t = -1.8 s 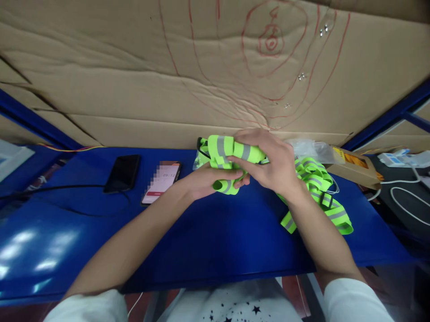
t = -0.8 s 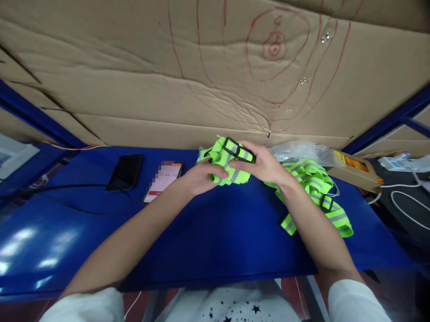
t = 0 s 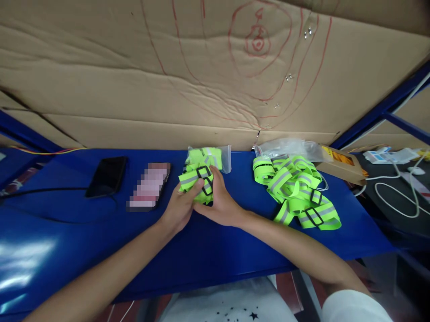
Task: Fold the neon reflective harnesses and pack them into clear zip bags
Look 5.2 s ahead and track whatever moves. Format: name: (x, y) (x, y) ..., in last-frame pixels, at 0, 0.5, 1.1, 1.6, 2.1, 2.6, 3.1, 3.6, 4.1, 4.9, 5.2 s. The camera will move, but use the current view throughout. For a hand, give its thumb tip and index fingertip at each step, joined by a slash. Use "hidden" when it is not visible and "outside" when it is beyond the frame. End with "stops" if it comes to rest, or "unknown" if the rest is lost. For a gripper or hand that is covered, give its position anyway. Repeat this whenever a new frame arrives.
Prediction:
neon reflective harness: (198, 183) (219, 210) (220, 221) (213, 203) (216, 196) (222, 197) (225, 190) (220, 199) (226, 191) (227, 188) (226, 186)
clear zip bag: (281, 148) (247, 153) (220, 170) (216, 163) (207, 162) (205, 155) (212, 155) (194, 168) (195, 170) (200, 167) (201, 164)
left hand: (207, 178)/(206, 172) (226, 216)/(228, 200) (229, 223)/(233, 214) (223, 205)/(223, 190) (224, 200)/(222, 183) (203, 189)/(227, 184) (215, 189)/(226, 180) (214, 202)/(228, 189) (217, 192)/(227, 186) (212, 190)/(227, 198) (219, 195)/(230, 195)
right hand: (195, 198)/(205, 167) (249, 160)/(248, 158) (238, 199)/(229, 190) (240, 199)/(227, 189) (219, 208)/(219, 191) (216, 209)/(223, 187) (223, 199)/(228, 180) (219, 213)/(223, 188) (224, 196)/(232, 186) (226, 194)/(233, 183) (228, 191)/(232, 182)

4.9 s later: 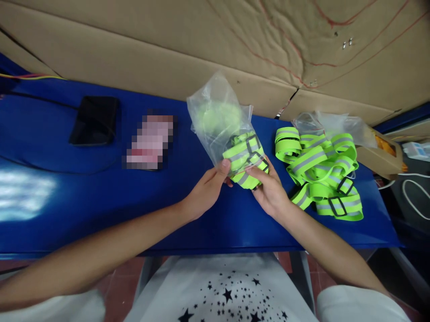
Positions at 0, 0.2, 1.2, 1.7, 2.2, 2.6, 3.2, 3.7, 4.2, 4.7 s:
neon reflective harness: (246, 160) (247, 157) (225, 154) (205, 143) (230, 167) (238, 206) (225, 209) (224, 210) (224, 215) (227, 219)
clear zip bag: (222, 123) (225, 120) (186, 128) (212, 142) (239, 175) (240, 195) (226, 201) (224, 201) (224, 205) (226, 211)
left hand: (229, 159)/(244, 171) (239, 167)/(248, 168) (239, 163)/(238, 147) (244, 171)/(247, 163) (252, 198)/(258, 225) (233, 175)/(239, 145) (217, 161)/(231, 169) (214, 159)/(232, 169) (228, 173)/(234, 172) (229, 181)/(237, 179)
right hand: (246, 167)/(253, 154) (249, 164)/(251, 154) (247, 178)/(251, 158) (246, 184)/(237, 152) (259, 194)/(268, 147) (257, 173)/(256, 177) (255, 173)/(249, 178) (254, 173)/(256, 178) (252, 174)/(253, 180) (249, 179)/(253, 183)

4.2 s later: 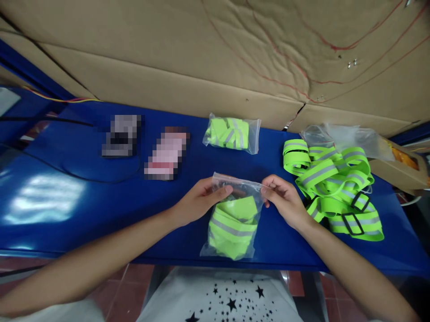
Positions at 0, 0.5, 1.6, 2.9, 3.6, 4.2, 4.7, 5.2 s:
neon reflective harness: (232, 227) (235, 232) (240, 238) (236, 254) (248, 265) (249, 113) (271, 128) (271, 128)
clear zip bag: (232, 217) (235, 224) (242, 230) (237, 250) (250, 260) (261, 112) (270, 119) (270, 119)
clear zip bag: hidden hidden hidden hidden hidden (350, 134) (331, 134) (302, 143)
left hand: (237, 186)/(243, 184) (238, 193)/(245, 191) (241, 199)/(245, 199) (243, 205)/(243, 210) (234, 210)/(243, 216) unknown
right hand: (260, 187)/(261, 192) (256, 191)/(261, 195) (253, 202)/(254, 202) (244, 210)/(248, 211) (250, 216)/(250, 212) (274, 119)/(265, 132) (312, 138)/(313, 131) (367, 128)/(345, 132)

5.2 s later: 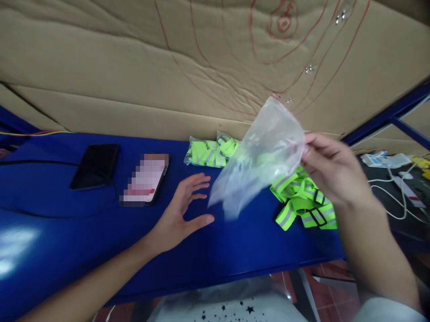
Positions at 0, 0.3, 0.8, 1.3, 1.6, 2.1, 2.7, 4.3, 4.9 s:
clear zip bag: (259, 159) (221, 194) (217, 184) (218, 184) (218, 183) (220, 154) (250, 152) (250, 156) (250, 156)
neon reflective harness: (289, 186) (289, 186) (289, 186) (289, 186) (289, 186) (279, 176) (264, 203) (251, 214) (258, 205)
left hand: (210, 214)/(206, 180) (192, 195)/(211, 185) (213, 200)/(207, 200) (212, 196)/(201, 198) (209, 192)/(204, 180) (216, 155)/(211, 132) (235, 163)/(252, 151) (185, 241)/(200, 251) (204, 231)/(221, 216)
right hand: (294, 146)/(286, 149) (253, 186)/(252, 188) (228, 216)/(229, 211) (224, 223)/(231, 225) (239, 211)/(242, 215) (264, 182)/(261, 155) (243, 236)/(226, 201) (286, 181)/(287, 183) (219, 261)/(218, 249)

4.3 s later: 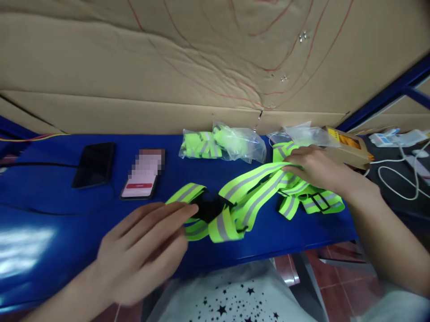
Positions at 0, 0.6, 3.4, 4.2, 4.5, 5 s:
neon reflective harness: (239, 201) (248, 193) (240, 161) (239, 178) (230, 180) (247, 188)
left hand: (177, 231)/(193, 239) (202, 221)/(218, 206) unknown
right hand: (283, 167)/(286, 169) (216, 248)/(216, 237) (379, 176)/(390, 177) (349, 119)/(345, 104) (323, 116)/(310, 113) unknown

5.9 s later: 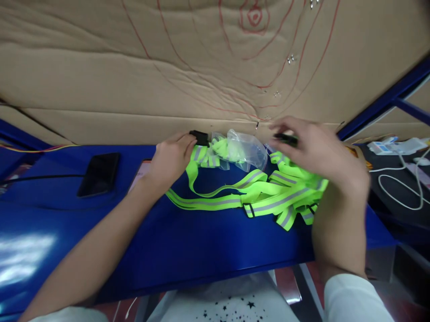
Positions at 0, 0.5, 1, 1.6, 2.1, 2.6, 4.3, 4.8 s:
neon reflective harness: (249, 195) (229, 196) (228, 197) (229, 200) (213, 188) (230, 178) (229, 180) (231, 185)
left hand: (194, 144)/(196, 143) (218, 162)/(214, 129) (200, 158)/(218, 126) (221, 168)/(214, 130) (212, 164)/(208, 123) (251, 151)/(240, 116) (247, 162)/(244, 134) (248, 167)/(247, 147)
right hand: (269, 145)/(269, 134) (225, 158)/(227, 161) (229, 162)/(225, 137) (221, 152)/(221, 131) (223, 190)/(215, 129) (244, 134)/(233, 120) unknown

